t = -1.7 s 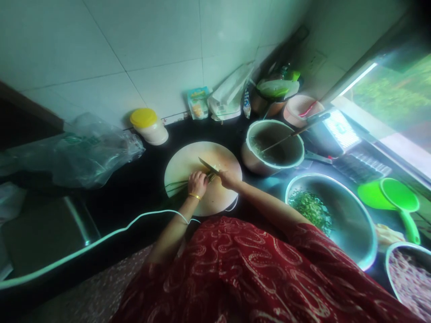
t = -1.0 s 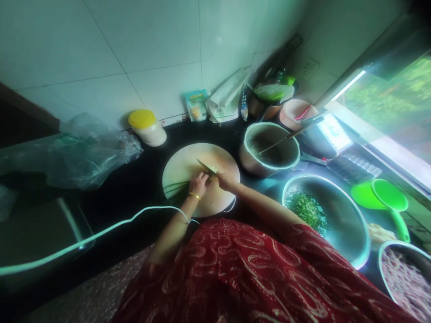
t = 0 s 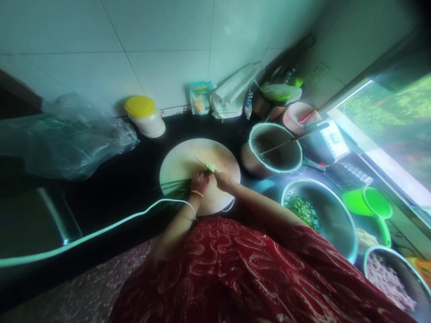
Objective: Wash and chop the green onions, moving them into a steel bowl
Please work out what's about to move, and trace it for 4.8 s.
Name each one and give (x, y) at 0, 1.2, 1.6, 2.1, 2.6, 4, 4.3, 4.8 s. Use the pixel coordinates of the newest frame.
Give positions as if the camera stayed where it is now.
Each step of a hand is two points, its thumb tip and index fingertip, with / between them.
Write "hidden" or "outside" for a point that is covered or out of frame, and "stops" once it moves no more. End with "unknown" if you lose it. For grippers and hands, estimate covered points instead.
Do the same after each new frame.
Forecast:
kitchen cleaver: (206, 167) (205, 169) (204, 169) (206, 169) (204, 169) (199, 173) stops

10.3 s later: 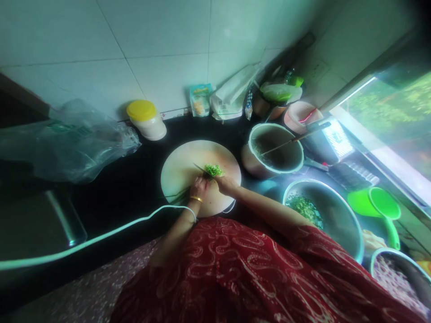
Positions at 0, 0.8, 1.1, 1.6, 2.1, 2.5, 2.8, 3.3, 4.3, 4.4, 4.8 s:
kitchen cleaver: (205, 172) (204, 175) (204, 174) (203, 172) (201, 176) stops
right hand: (220, 184)/(213, 177) (219, 186)/(213, 181) (220, 185)/(214, 181) (219, 184)/(213, 179) (216, 188)/(212, 185) (217, 188)/(211, 184) (216, 186)/(211, 183) (217, 189)/(212, 185) stops

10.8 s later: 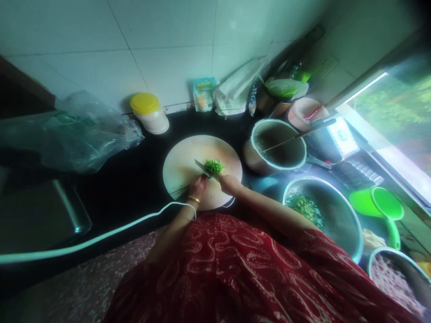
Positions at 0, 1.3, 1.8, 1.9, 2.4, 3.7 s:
right hand: (223, 184)/(217, 178) (219, 183)/(214, 179) (216, 185)/(211, 182) (216, 186)/(212, 184) (216, 189)/(212, 185) (223, 176)/(219, 174)

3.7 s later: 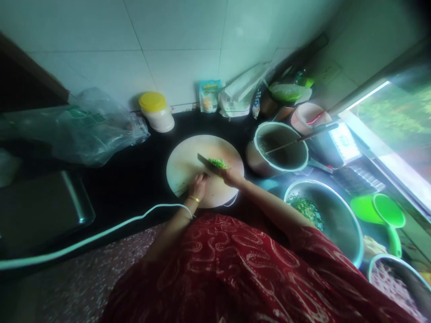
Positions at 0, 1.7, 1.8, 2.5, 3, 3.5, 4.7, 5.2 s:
kitchen cleaver: (210, 165) (222, 174) (226, 175) (209, 182) (196, 185) (197, 180) (209, 172) (207, 171)
bunch of green onions: (195, 183) (202, 179) stops
left hand: (205, 180)/(208, 178) (186, 170)/(184, 171) (194, 168)/(192, 169) (184, 181)/(185, 179) (184, 186)/(188, 185) (182, 175)/(183, 176) (205, 179)/(201, 172) (200, 178)/(200, 171)
right hand: (225, 175)/(221, 174) (232, 186)/(231, 187) (235, 186)/(235, 188) (225, 193)/(221, 191) (207, 200)/(205, 196) (208, 196)/(207, 193) (220, 186)/(215, 180) (217, 185)/(214, 180)

